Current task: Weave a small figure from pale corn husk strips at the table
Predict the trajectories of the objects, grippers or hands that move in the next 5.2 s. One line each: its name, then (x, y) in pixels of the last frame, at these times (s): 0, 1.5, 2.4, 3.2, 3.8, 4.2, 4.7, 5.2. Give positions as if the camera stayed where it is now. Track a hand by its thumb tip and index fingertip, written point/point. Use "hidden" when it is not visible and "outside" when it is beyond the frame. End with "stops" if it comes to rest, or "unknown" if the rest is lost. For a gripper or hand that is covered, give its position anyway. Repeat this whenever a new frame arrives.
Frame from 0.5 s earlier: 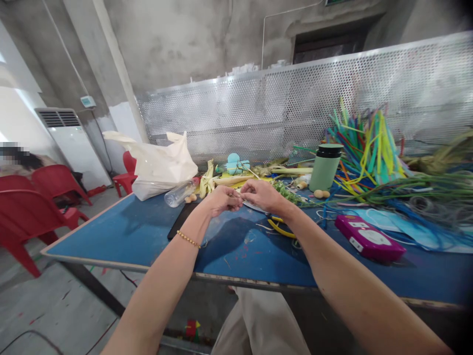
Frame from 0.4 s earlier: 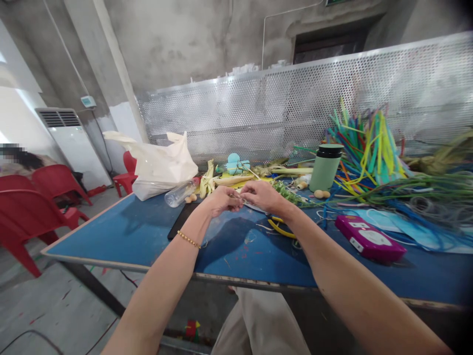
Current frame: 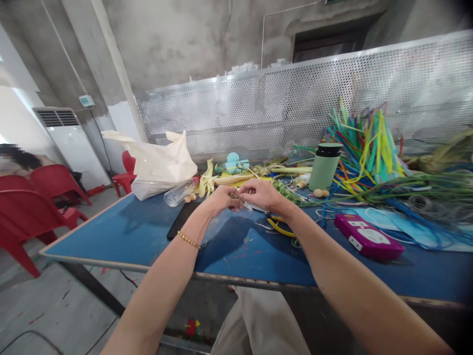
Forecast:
left hand: (245, 204)/(243, 201) (247, 191)/(242, 196) (250, 197)/(246, 198) (247, 192)/(245, 194) (242, 182)/(238, 185) unknown
right hand: (241, 196)/(239, 198) (240, 186)/(246, 191) (240, 182)/(242, 187) (247, 182)/(248, 190) (237, 191)/(240, 197) (241, 195)/(241, 199) (241, 195)/(242, 199) (243, 186)/(245, 190)

